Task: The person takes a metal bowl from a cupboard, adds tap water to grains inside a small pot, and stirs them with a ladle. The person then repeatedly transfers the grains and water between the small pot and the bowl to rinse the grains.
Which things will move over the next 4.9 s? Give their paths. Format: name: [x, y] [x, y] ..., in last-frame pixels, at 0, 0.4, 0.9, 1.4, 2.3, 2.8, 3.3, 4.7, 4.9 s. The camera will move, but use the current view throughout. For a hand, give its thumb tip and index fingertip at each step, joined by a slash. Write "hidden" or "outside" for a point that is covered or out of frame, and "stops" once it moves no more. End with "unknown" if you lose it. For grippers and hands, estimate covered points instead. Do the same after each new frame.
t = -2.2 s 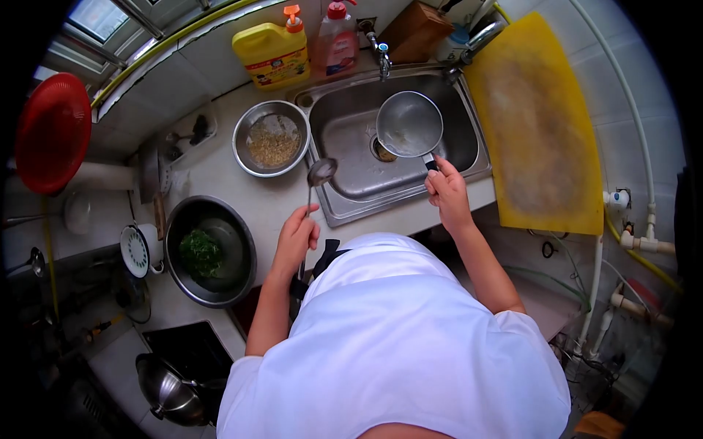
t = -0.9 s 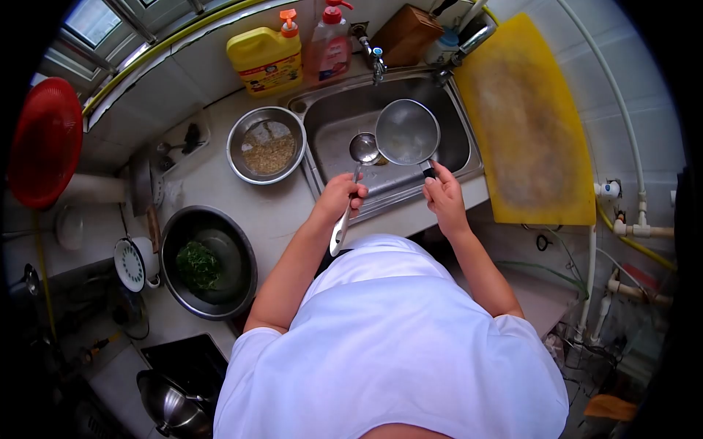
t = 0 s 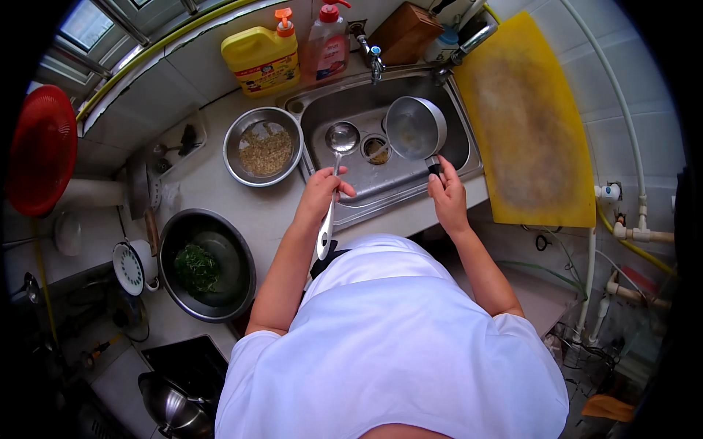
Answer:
small metal pot with black handle: [415, 128] [417, 127] [405, 129] [400, 133] [395, 126] [393, 128] [389, 124] [383, 147] [382, 146]
steel ladle: [334, 178] [336, 177] [354, 180] stops
left hand: [338, 177]/[347, 168] [340, 178]/[347, 166] [359, 182]/[366, 173] [362, 184]/[368, 184] [368, 182]/[374, 181] stops
right hand: [432, 177]/[437, 157] [434, 177]/[439, 157] [426, 174]/[423, 157] [420, 180]/[421, 162] [417, 176]/[420, 155] [417, 182]/[422, 156] [416, 180]/[421, 153] [400, 185]/[396, 173] [400, 185]/[395, 173]

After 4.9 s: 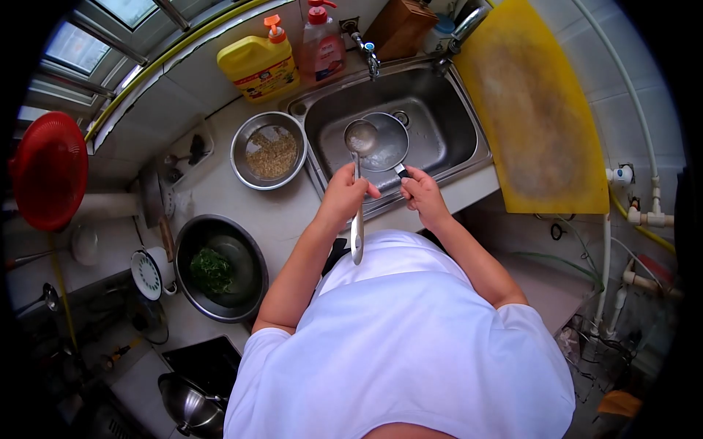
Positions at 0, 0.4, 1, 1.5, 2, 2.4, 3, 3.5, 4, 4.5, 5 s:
small metal pot with black handle: [383, 142] [385, 140] [401, 123] [395, 122] [393, 125] [392, 126] [382, 122] [382, 124] [377, 122] [384, 120] [393, 118]
steel ladle: [357, 179] [358, 177] [346, 178] [356, 182] [355, 182] [354, 180] [355, 180] [356, 179] [357, 179] [354, 181] [343, 187]
left hand: [367, 182]/[374, 173] [365, 180]/[373, 169] [352, 180]/[360, 175] [364, 184]/[371, 174] stops
right hand: [403, 180]/[399, 168] [405, 179]/[401, 165] [423, 171]/[424, 151] [419, 173]/[422, 151] [417, 175]/[421, 153] [418, 177]/[422, 154] [410, 173]/[414, 149] [413, 176]/[417, 148] [410, 177]/[413, 147] [411, 172]/[416, 147] [421, 172]/[425, 146]

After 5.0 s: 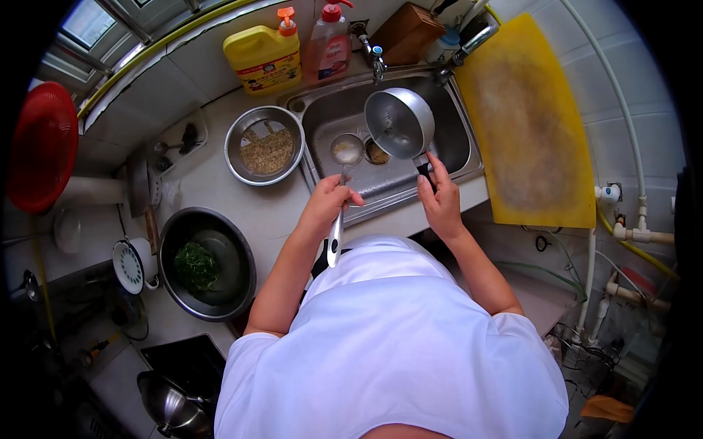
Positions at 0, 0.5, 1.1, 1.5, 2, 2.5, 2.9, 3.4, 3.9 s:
small metal pot with black handle: [399, 123] [414, 137] [364, 168] [366, 167] [366, 166] [366, 162] [376, 159] [377, 156] [380, 149]
steel ladle: [342, 188] [333, 193] [334, 196] [333, 195] [332, 194] [313, 187] [256, 177] [263, 179] [230, 181]
left hand: [350, 189]/[356, 178] [341, 195]/[345, 180] [345, 198]/[348, 184] [342, 199]/[343, 180] [341, 197]/[342, 189] [321, 191]/[326, 172] [261, 182]/[253, 177] [271, 184]/[254, 169] [235, 175]/[212, 167]
right hand: [423, 178]/[427, 154] [433, 171]/[435, 155] [393, 196]/[386, 187] [394, 196]/[386, 189] [394, 196]/[386, 189] [397, 195]/[389, 189] [404, 193]/[397, 187] [404, 191]/[398, 179] [405, 185]/[402, 171]

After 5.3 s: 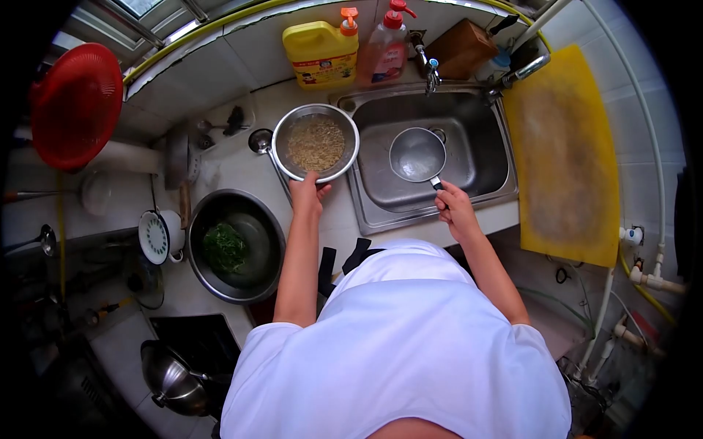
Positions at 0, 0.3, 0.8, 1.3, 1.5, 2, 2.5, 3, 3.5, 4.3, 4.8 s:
small metal pot with black handle: [417, 155] [411, 156] [410, 161] [411, 158] [412, 158] [409, 161] [407, 160] [414, 155] [432, 127] [419, 120] [433, 120]
metal bowl of grains: [315, 143] [338, 153] [353, 144] [355, 152] [355, 154] [356, 143] [370, 137] [347, 135] [353, 148] [367, 151] [368, 152]
left hand: [316, 173]/[314, 166] [334, 191]/[332, 177] [351, 184]/[348, 165] [349, 196]/[348, 175] [352, 197]/[350, 176] [352, 188]/[327, 160] [353, 183]/[330, 155] [347, 179]/[345, 162] [355, 184]/[354, 171] [368, 189]/[368, 172] [367, 189]/[367, 173]
right hand: [439, 191]/[433, 181] [434, 191]/[428, 182] [426, 194]/[418, 186] [421, 192]/[412, 183] [420, 193]/[411, 184] [421, 197]/[413, 186] [423, 197]/[414, 186] [436, 194]/[427, 186] [456, 179]/[455, 161] [445, 179]/[449, 153] [457, 177]/[450, 158]

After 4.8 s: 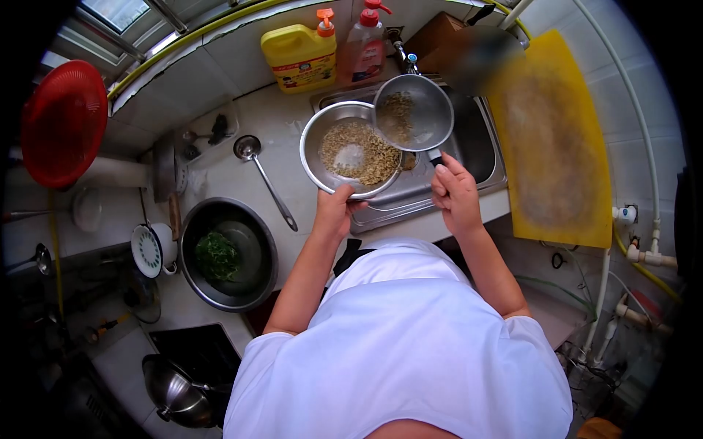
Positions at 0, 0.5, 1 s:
small metal pot with black handle: [413, 113] [415, 149] [401, 157]
left hand: [352, 187]/[351, 171] [340, 187]/[340, 171] [342, 187]/[321, 163]
right hand: [441, 168]/[433, 150] [434, 187]/[427, 178] [416, 197]/[410, 183]

